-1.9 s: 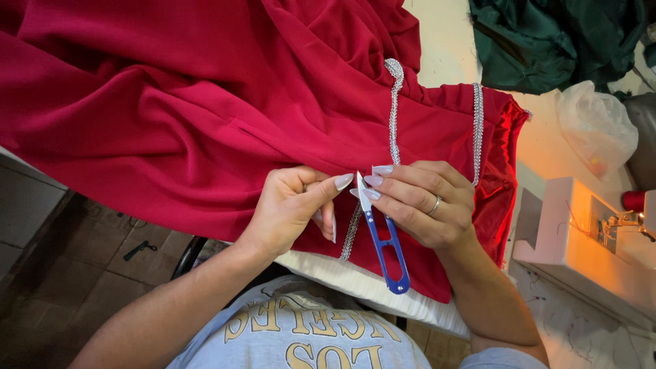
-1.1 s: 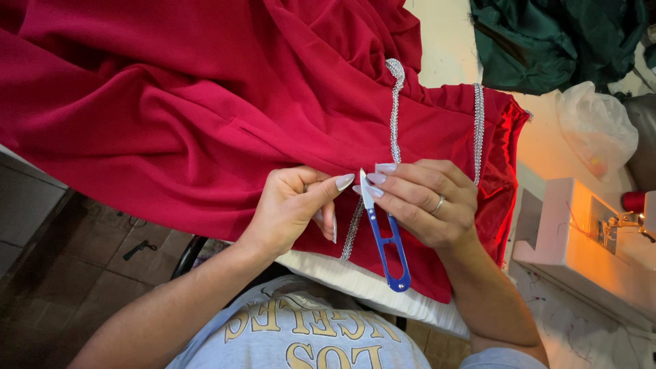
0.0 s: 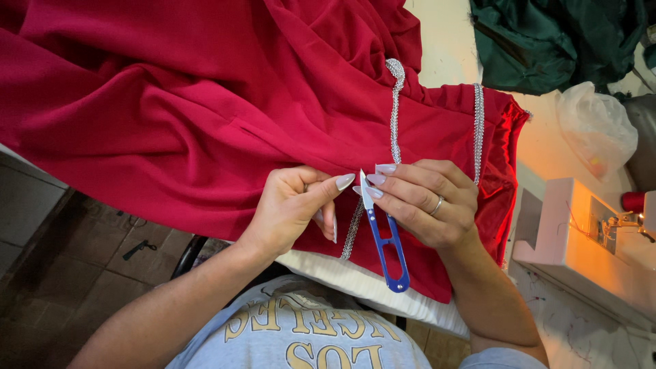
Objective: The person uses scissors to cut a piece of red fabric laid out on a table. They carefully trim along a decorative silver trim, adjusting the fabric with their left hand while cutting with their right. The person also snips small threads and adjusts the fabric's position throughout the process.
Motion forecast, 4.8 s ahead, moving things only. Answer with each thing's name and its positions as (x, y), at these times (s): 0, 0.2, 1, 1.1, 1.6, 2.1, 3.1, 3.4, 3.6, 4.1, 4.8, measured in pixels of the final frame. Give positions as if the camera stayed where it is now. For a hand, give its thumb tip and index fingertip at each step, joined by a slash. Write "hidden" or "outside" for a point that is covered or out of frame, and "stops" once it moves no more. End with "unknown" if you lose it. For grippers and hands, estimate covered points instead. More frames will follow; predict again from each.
blue-handled thread snips: (384, 234) (389, 230) (382, 237) (382, 235) (382, 235) (381, 233) (451, 127) (397, 151) (393, 157) (466, 101) (554, 123)
right hand: (380, 199)/(373, 197) (384, 193)/(379, 192) (380, 204)/(370, 199) (381, 203)/(370, 198) (380, 203)/(371, 199) (379, 201)/(370, 198) (420, 149)/(405, 137) (364, 175)/(367, 155) (361, 175)/(362, 158) (409, 120)/(419, 115) (556, 128)/(536, 136)

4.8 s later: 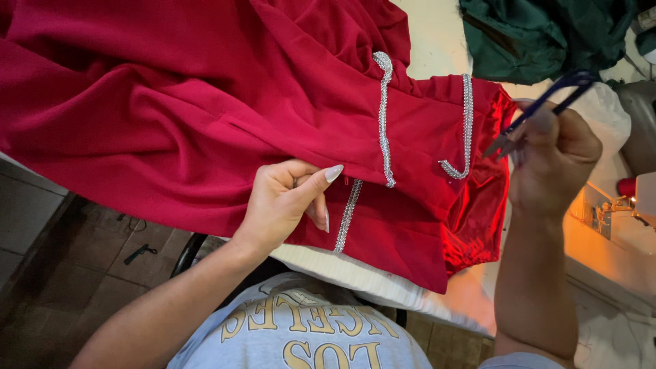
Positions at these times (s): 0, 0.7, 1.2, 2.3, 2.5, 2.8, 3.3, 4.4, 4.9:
blue-handled thread snips: (539, 109) (519, 156) (409, 155) (381, 157) (382, 155) (399, 137) (400, 137) (439, 165) (429, 166)
red dress with silver trim: (261, 125) (257, 129) (263, 127) (259, 127) (259, 127) (262, 126) (262, 124) (280, 123) (288, 121)
left hand: (334, 171)/(330, 193) (336, 171)/(332, 195) (337, 172)/(332, 195) (336, 171)/(332, 194) (335, 170)/(329, 196) (335, 170)/(329, 195) (337, 170)/(333, 194) (363, 172)/(366, 200) (368, 176)/(370, 189)
right hand: (540, 113)/(523, 123) (542, 207)/(518, 145) (406, 167)/(390, 139) (349, 163)/(390, 167) (350, 158)/(393, 162) (364, 138)/(407, 147) (373, 155)/(395, 141) (416, 167)/(436, 177) (399, 186)/(422, 174)

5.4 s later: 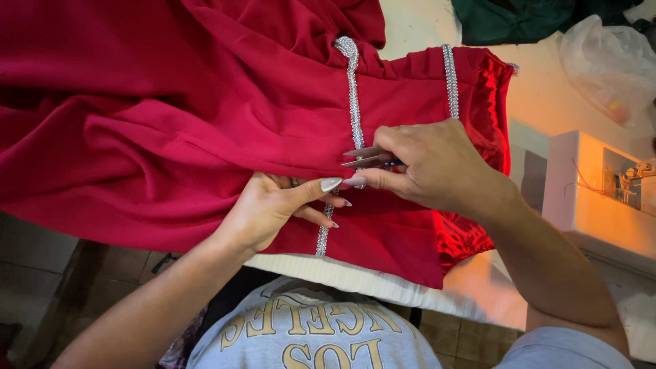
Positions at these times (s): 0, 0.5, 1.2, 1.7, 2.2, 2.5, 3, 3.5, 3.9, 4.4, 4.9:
blue-handled thread snips: (383, 159) (472, 79) (376, 189) (400, 174) (367, 159) (364, 159) (363, 160) (361, 163) (361, 161) (370, 151) (377, 213)
left hand: (326, 183)/(340, 191) (326, 186)/(339, 187) (324, 186)/(339, 185) (314, 163)/(326, 181) (314, 178)/(330, 180) (314, 178)/(329, 181) (315, 180)/(330, 180) (316, 179)/(332, 179) (317, 180)/(333, 179) (319, 180)/(332, 187) (317, 181)/(332, 181)
right hand: (357, 182)/(392, 165) (427, 82)/(463, 87) (348, 212)/(396, 199) (364, 214)/(412, 187) (344, 164)/(387, 160) (341, 165)/(387, 160) (342, 167)/(389, 162) (340, 169)/(389, 165) (340, 169)/(386, 162) (346, 158)/(392, 156) (341, 191)/(360, 216)

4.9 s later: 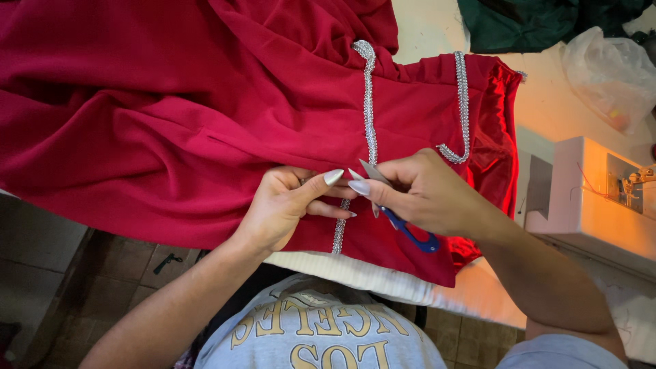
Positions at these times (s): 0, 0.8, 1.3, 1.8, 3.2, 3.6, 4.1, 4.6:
blue-handled thread snips: (395, 210) (391, 208) (388, 207) (389, 208) (376, 155) (411, 128) (424, 123) (413, 172)
red dress with silver trim: (251, 129) (250, 129) (249, 130) (250, 130) (250, 129) (250, 129) (250, 128) (266, 127)
left hand: (335, 179)/(348, 179) (337, 178)/(346, 176) (337, 177)/(345, 176) (337, 177)/(346, 176) (336, 179)/(346, 172) (336, 179)/(345, 172) (337, 177)/(342, 191) (361, 160)/(379, 162)
right hand: (360, 188)/(377, 213) (360, 185)/(377, 210) (356, 187)/(375, 211) (359, 180)/(374, 207) (355, 169)/(381, 152) (380, 132)/(415, 139) (397, 126)/(422, 135) (382, 199)/(417, 174)

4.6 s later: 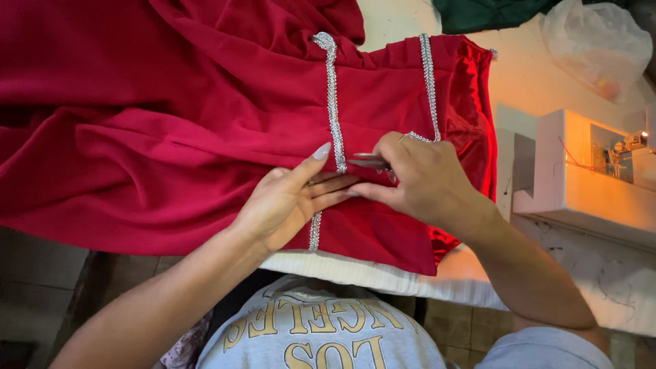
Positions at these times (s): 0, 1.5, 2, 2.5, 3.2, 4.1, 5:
blue-handled thread snips: (381, 162) (402, 150) (452, 129) (402, 154) (375, 172) (375, 162) (272, 98)
left hand: (322, 154)/(343, 155) (323, 156)/(337, 181) (327, 171)/(329, 191) (326, 176)/(338, 185) (332, 179)/(342, 183) (330, 179)/(332, 196) (325, 177)/(341, 183)
right hand: (353, 192)/(386, 163) (369, 151)/(401, 158) (425, 122)/(450, 140) (374, 179)/(402, 152) (353, 178)/(382, 171) (361, 149)/(400, 154) (260, 98)/(300, 90)

